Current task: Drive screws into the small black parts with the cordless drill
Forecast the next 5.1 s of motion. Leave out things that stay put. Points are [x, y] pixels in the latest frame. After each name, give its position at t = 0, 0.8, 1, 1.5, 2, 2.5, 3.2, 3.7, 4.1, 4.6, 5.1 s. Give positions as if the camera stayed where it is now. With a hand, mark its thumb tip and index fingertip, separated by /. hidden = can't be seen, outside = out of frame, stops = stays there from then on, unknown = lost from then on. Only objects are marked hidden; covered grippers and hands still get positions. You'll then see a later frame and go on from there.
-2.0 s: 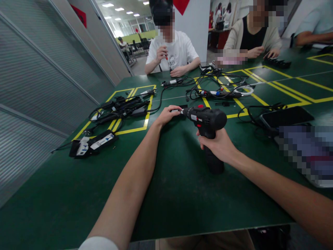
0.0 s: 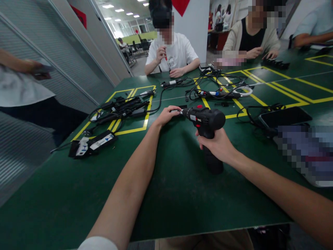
right hand: [198, 139]/[197, 133] [198, 139]/[197, 134] [199, 139]/[197, 133] [199, 138]/[198, 133] [200, 140]/[197, 134] [199, 140]/[197, 134] [199, 140]/[197, 135] [198, 141]/[196, 137] [198, 141]/[197, 139] [196, 139]/[196, 138] [193, 135]/[197, 138]

